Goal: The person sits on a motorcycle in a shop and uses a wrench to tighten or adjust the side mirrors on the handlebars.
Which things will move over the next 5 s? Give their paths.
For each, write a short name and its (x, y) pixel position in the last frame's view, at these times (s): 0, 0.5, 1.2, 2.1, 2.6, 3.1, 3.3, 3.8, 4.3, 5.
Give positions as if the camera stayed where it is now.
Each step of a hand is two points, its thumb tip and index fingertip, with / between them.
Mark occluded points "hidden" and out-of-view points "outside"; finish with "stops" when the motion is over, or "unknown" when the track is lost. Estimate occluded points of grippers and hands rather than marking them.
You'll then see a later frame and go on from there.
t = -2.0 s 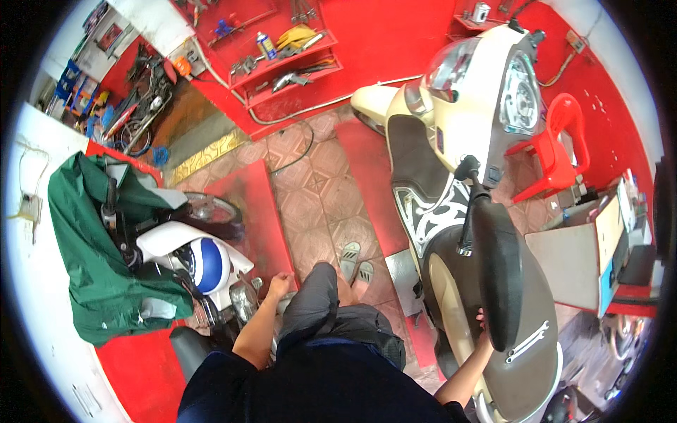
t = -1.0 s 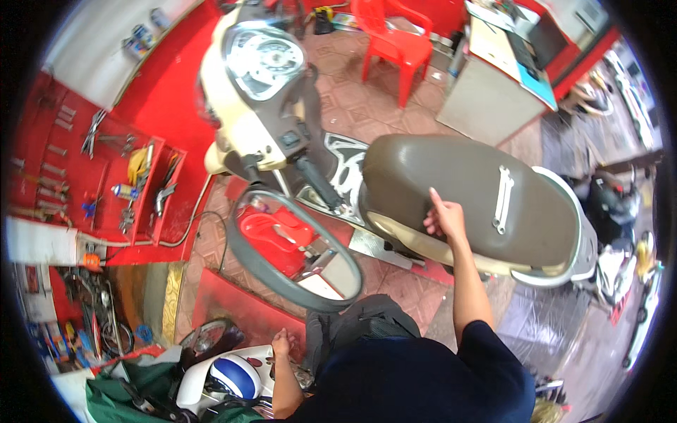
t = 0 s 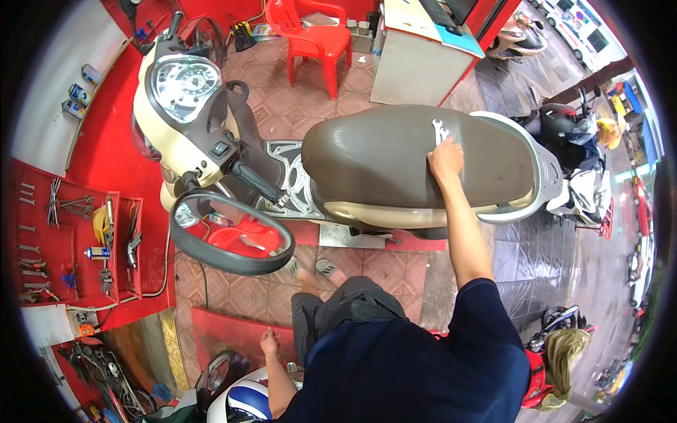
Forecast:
silver wrenches: (442, 144) (450, 137) (459, 140) (447, 141) (439, 142) (432, 149) (431, 151) (437, 168) (412, 119) (369, 52)
left hand: (270, 327)/(273, 330) (267, 306)/(271, 310) (381, 120)/(367, 104) (278, 191)/(261, 190) (257, 172)/(247, 177) (246, 176)/(244, 197) (231, 198)/(232, 216) (237, 233)/(242, 242) (259, 222)/(261, 233) (268, 184)/(264, 196)
right hand: (435, 150)/(451, 142) (444, 135)/(448, 139) (463, 127)/(456, 128) (446, 127)/(440, 131) (424, 131)/(426, 145) (422, 162)/(443, 164) (420, 163)/(444, 168) (425, 176)/(444, 181) (439, 172)/(456, 173) (355, 51)/(372, 55)

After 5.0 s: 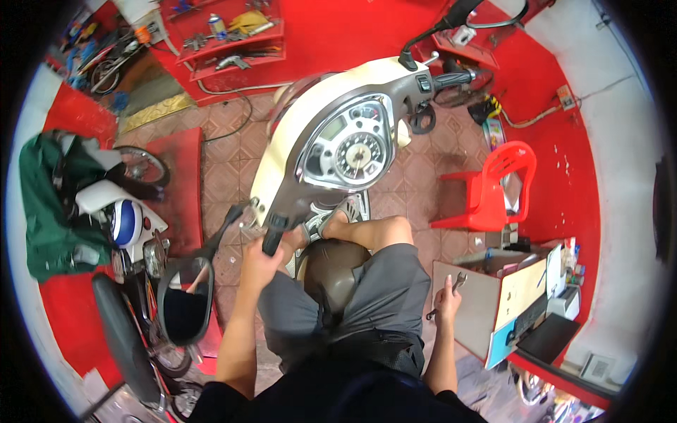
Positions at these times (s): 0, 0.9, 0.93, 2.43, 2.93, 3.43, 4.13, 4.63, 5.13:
silver wrenches: (447, 296) (357, 267) (356, 270) (357, 256) (355, 276) (360, 281) (371, 257) (372, 274) (364, 274)
left hand: (283, 246)/(275, 241) (340, 272)/(325, 272) (344, 267)/(333, 267) (328, 243)/(324, 249) (334, 265)/(334, 273) (342, 269)/(342, 279) (363, 280)/(361, 271) (362, 293)/(366, 290) (362, 293)/(365, 291)
right hand: (451, 278)/(447, 296) (344, 254)/(353, 262) (343, 254)/(353, 262) (343, 251)/(351, 260) (340, 274)/(344, 281) (348, 280)/(352, 286) (371, 245)/(356, 241) (372, 256)/(359, 266) (359, 259)/(347, 264)

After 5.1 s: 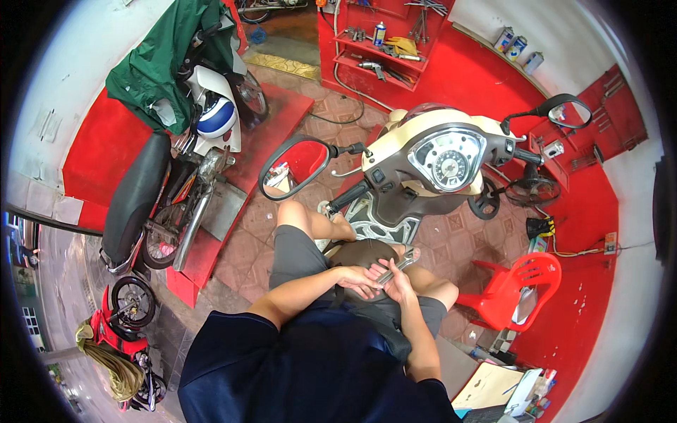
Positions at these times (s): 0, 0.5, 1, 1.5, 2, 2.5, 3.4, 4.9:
left hand: (381, 285)/(381, 289) (376, 288)/(378, 290) (373, 287)/(374, 289) (372, 287)/(374, 288) (374, 287)/(374, 288) (374, 287)/(375, 288) (364, 217)/(353, 193) (363, 192)/(352, 185)

